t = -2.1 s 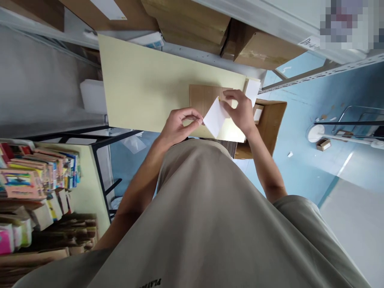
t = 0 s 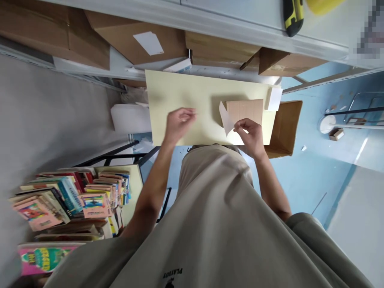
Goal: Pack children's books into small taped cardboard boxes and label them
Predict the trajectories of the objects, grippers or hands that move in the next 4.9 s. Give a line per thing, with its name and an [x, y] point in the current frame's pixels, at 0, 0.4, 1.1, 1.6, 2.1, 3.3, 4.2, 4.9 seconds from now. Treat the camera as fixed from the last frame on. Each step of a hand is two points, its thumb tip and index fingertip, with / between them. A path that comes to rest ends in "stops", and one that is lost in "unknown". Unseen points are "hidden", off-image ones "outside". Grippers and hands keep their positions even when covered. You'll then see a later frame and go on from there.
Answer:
white adhesive label: [227, 120] [244, 122] [256, 119] [243, 130] [242, 113] stops
left hand: [195, 112]/[190, 114] [248, 126]/[239, 125] [254, 113]/[244, 121] [238, 125]/[231, 129] [230, 110]/[229, 114] [228, 112]/[229, 115] stops
right hand: [234, 126]/[234, 129] [247, 118]/[246, 123] [265, 118]/[261, 122] [256, 140]/[254, 144] [253, 110]/[251, 115] [251, 117]/[247, 113] [246, 118]/[243, 111] [236, 123]/[231, 115]

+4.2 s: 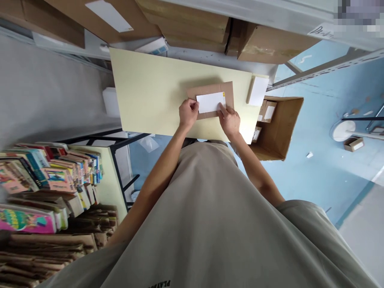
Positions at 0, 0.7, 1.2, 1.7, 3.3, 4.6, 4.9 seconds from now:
white adhesive label: [211, 102] [212, 105] [211, 106] [211, 104] [215, 137] [268, 149] [263, 142]
small brown cardboard box: [211, 99] [212, 102] [212, 102] [212, 102] [213, 145] [268, 143] [263, 138]
left hand: [198, 101]/[197, 105] [197, 104]/[197, 107] [197, 104]/[197, 107] [193, 99]/[193, 105] [202, 149]/[196, 140] [263, 150]/[268, 140] [263, 144]/[265, 135]
right hand: [218, 112]/[218, 103] [206, 117]/[203, 107] [207, 122]/[198, 115] [205, 114]/[199, 99] [230, 163]/[232, 148] unknown

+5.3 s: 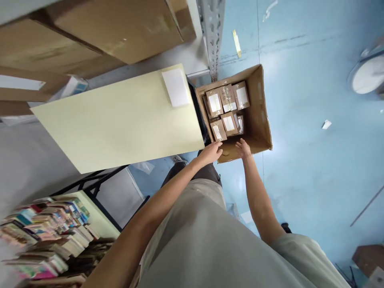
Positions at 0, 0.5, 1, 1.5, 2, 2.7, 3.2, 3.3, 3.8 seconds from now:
small peach-colored children's book: [14, 234] [14, 234] [14, 234] [14, 234] [23, 234] [23, 226] [9, 226] [18, 223] [38, 174]
left hand: [221, 149]/[224, 146] [151, 172]/[159, 169] [24, 267]/[56, 248] [12, 285]/[40, 262] [4, 260]/[16, 253] outside/[6, 251] outside outside outside/[8, 191]
right hand: [240, 138]/[238, 139] [198, 126]/[198, 126] [18, 228]/[49, 206] outside/[22, 246] outside outside outside outside outside/[5, 194]

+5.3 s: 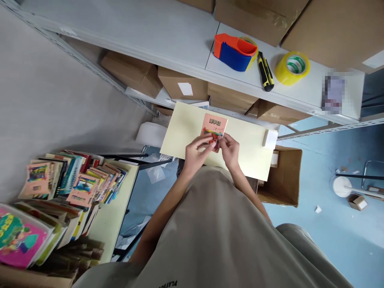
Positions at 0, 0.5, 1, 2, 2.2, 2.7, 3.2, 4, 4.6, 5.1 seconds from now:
small peach-colored children's book: [214, 130] [211, 140] [213, 141] [211, 144] [214, 147] [205, 143] [217, 141] [211, 150] [207, 155] [200, 161]
left hand: [213, 142]/[211, 137] [202, 140]/[201, 144] [215, 153]/[214, 149] [213, 154]/[212, 149] [207, 151]/[203, 142] [201, 144]/[199, 144] [209, 145]/[205, 137] [201, 149]/[200, 151] [197, 153]/[196, 142] [193, 151]/[192, 153]
right hand: [217, 136]/[213, 136] [220, 140]/[216, 136] [212, 145]/[211, 141] [210, 149]/[206, 144] [218, 145]/[214, 146] [221, 144]/[218, 135] [218, 143]/[214, 145] [218, 148]/[212, 147] [220, 150]/[214, 143] [209, 156]/[212, 154]

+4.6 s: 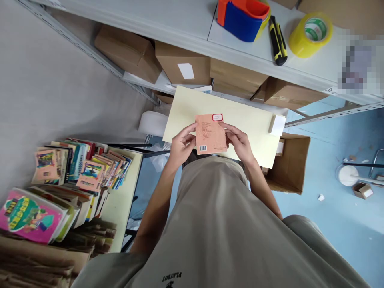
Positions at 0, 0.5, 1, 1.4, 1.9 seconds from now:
small peach-colored children's book: [211, 134] [204, 139] [199, 136] [206, 119] [197, 125]
left hand: [200, 136]/[198, 125] [195, 133]/[195, 137] [201, 139]/[198, 133] [197, 133]/[196, 131] [190, 133]/[190, 133]
right hand: [224, 132]/[217, 126] [212, 139]/[215, 138] [209, 138]/[206, 137] [215, 131]/[217, 133] [199, 132]/[204, 137]

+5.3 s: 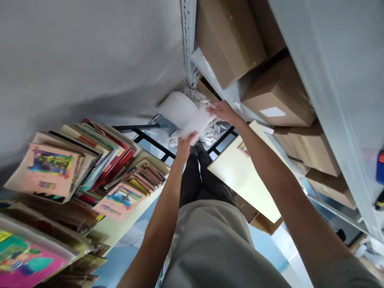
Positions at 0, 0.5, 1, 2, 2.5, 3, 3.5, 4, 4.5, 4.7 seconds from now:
small peach-colored children's book: [244, 149] [244, 149] [244, 149] [244, 149] [244, 149] [253, 142] [275, 190] [266, 188] stops
white foam wrapping sheet: [197, 123] [303, 226] [333, 185] [255, 180] [254, 180] [254, 180] [254, 180] [253, 180] [258, 183] [258, 182]
left hand: [197, 131]/[195, 131] [258, 228]/[248, 203] [278, 208]/[283, 205] [243, 178]/[238, 162] [244, 165]/[241, 154] [252, 140]/[253, 139] [287, 193]/[275, 190] [267, 187]/[265, 188] [264, 186]/[262, 187] [264, 185]/[262, 184]
right hand: [204, 107]/[211, 109] [375, 194]/[339, 181] [364, 219]/[357, 202] [274, 197]/[271, 200] [259, 193]/[258, 188] [259, 192]/[258, 188] [274, 196]/[268, 195] [272, 196]/[271, 197] [276, 199]/[275, 200] [276, 197]/[273, 198]

